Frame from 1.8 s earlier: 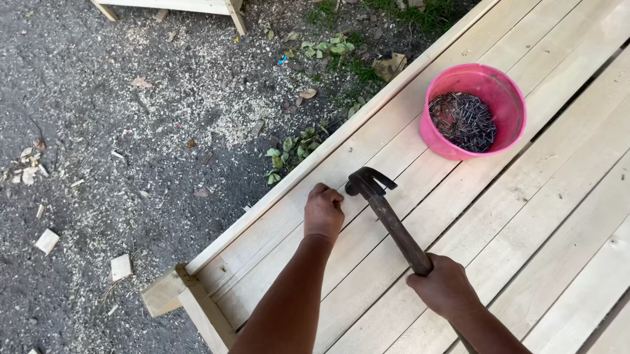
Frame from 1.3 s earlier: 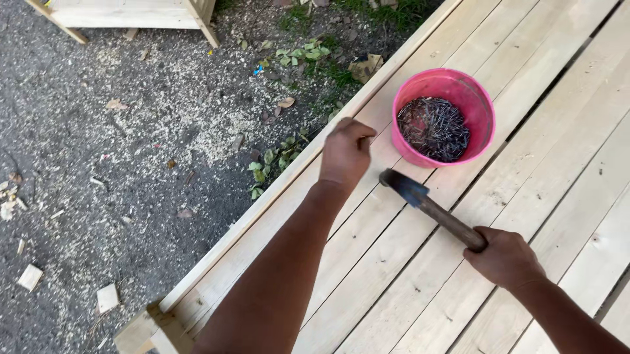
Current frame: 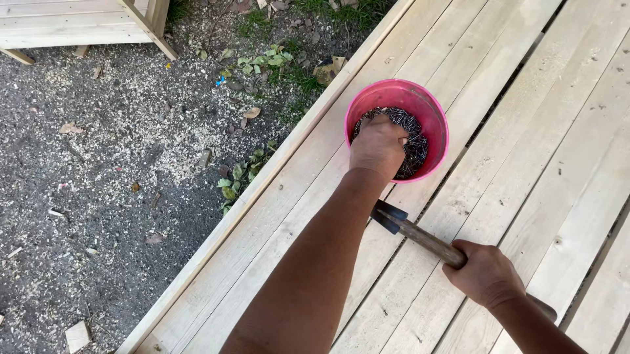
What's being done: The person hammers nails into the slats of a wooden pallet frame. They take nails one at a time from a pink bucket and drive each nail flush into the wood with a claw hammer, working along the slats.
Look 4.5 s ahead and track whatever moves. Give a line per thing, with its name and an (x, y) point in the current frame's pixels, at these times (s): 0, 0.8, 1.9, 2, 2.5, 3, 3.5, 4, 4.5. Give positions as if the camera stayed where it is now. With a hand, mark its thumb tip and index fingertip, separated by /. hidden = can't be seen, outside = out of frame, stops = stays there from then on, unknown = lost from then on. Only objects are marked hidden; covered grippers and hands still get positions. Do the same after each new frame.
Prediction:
claw hammer with wooden handle: (428, 242) (428, 241) (387, 235) (367, 240) (334, 248) (323, 241) (326, 237) (325, 239) (308, 240)
left hand: (400, 139)/(405, 138) (398, 139)/(398, 135) (258, 214)/(259, 211) (257, 213)/(259, 211) (264, 213)/(264, 212) (265, 212)/(266, 211) (255, 227)/(257, 226) stops
right hand: (447, 264)/(449, 255) (445, 266)/(451, 257) (402, 289)/(414, 287) (384, 296)/(399, 294) (350, 304)/(366, 309) (333, 291)/(346, 287) (328, 291)/(343, 290) (331, 290)/(341, 281) (330, 292)/(339, 286)

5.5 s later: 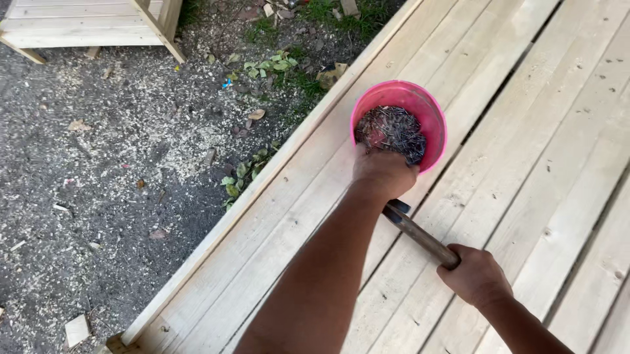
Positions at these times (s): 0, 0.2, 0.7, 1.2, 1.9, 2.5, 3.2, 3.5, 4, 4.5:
claw hammer with wooden handle: (423, 239) (424, 239) (423, 243) (456, 270) outside outside outside outside outside outside
pink bucket of nails: (399, 128) (389, 135) (394, 138) (347, 259) outside outside outside stops
left hand: (410, 169)/(394, 171) (398, 178)/(391, 174) (404, 191)/(407, 190) (377, 309)/(377, 305) outside outside outside outside outside outside
right hand: (439, 266)/(443, 254) (441, 269)/(444, 258) (439, 275)/(440, 265) (478, 332)/(479, 329) outside outside outside outside outside outside

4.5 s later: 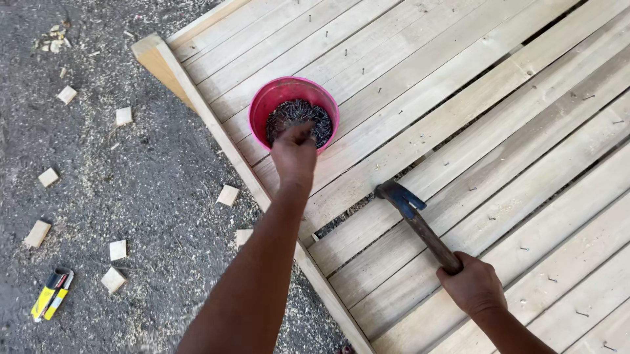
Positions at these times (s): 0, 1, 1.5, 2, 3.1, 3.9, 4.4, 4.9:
claw hammer with wooden handle: (422, 229) (440, 247) (444, 312) (437, 334) outside outside outside outside
left hand: (311, 139)/(309, 124) (369, 314)/(377, 316) (347, 290)/(354, 285) (354, 294)/(359, 293) (360, 304)/(366, 298) (374, 325)/(380, 326) (390, 349)/(394, 348) (388, 348)/(392, 351)
right hand: (440, 267)/(448, 268) (439, 282)/(449, 285) outside outside outside outside outside outside

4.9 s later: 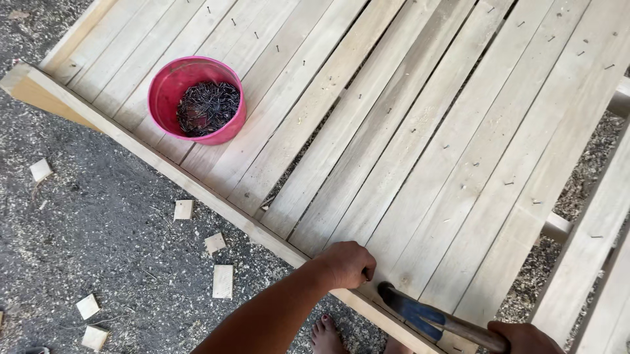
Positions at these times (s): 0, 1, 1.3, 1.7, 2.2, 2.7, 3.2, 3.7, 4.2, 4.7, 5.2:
claw hammer with wooden handle: (449, 324) (448, 317) (434, 316) (449, 309) (429, 305) (429, 306) (431, 300) (420, 264) (386, 210) (389, 209) (391, 210)
pink bucket of nails: (197, 100) (197, 100) (197, 100) (197, 100) (197, 100) (197, 100) (197, 100) (197, 100) (197, 100) (203, 116) (221, 121)
left hand: (362, 279)/(367, 280) (359, 285)/(364, 284) (357, 281)/(364, 281) (357, 269)/(361, 253) (363, 245)/(355, 210) (371, 253)/(358, 210) (369, 252)/(357, 210) (337, 184)/(338, 183) (244, 129)/(225, 111) (234, 128)/(229, 124) (250, 132)/(254, 131)
right hand: (493, 344)/(494, 324) (478, 343)/(476, 323) (475, 349)/(474, 328) (475, 333)/(475, 317) (463, 323)/(461, 309) (465, 324)/(463, 310) (464, 321)/(462, 307) (453, 297)/(452, 282) (411, 238)/(413, 223) (414, 238)/(416, 225) (416, 238)/(419, 225)

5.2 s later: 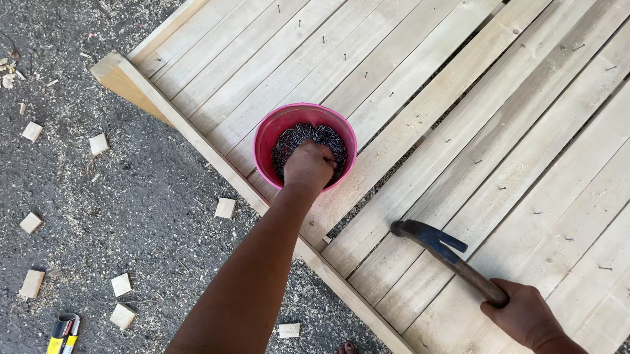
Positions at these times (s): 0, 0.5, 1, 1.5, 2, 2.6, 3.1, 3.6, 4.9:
claw hammer with wooden handle: (457, 265) (456, 262) (453, 259) (477, 325) (471, 336) (465, 343) outside (452, 350) (450, 323)
small metal nail: hidden hidden hidden (395, 300) (398, 312) (395, 312) hidden hidden hidden
left hand: (329, 161)/(332, 160) (302, 168)/(314, 152) (380, 226)/(383, 226) (392, 309)/(396, 302) (394, 314)/(397, 313) (391, 315)/(397, 317) (388, 307)/(393, 308) (386, 285)/(391, 288) (313, 171)/(317, 166)
right hand: (484, 304)/(486, 288) (482, 303)/(487, 286) (483, 306)/(482, 290) outside outside outside outside outside outside/(475, 340)

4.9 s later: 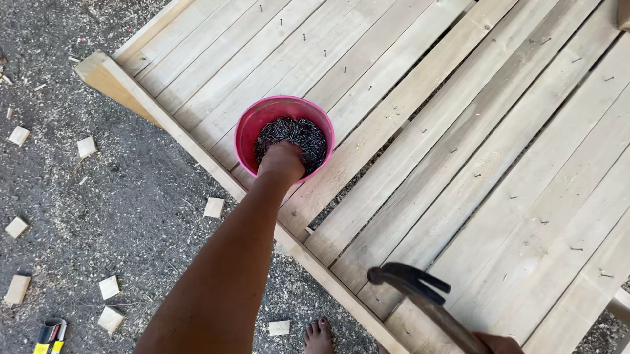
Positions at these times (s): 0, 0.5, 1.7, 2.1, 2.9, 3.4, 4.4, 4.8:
claw hammer with wooden handle: (434, 312) (422, 263) (421, 261) (424, 270) (432, 304) stops
small metal nail: hidden hidden (316, 178) (338, 242) (351, 268) (355, 271) (352, 258) (351, 274)
left hand: (294, 164)/(299, 159) (310, 164)/(318, 157) (308, 177)/(317, 169) (335, 246)/(340, 244) (347, 270)/(351, 271) (344, 275)/(352, 273) (347, 264)/(352, 264) (342, 274)/(350, 280)
right hand: (464, 346)/(459, 328) (452, 299)/(449, 289) (452, 299)/(450, 288) (456, 314)/(455, 301) (473, 347)/(464, 327) (472, 346)/(466, 334) stops

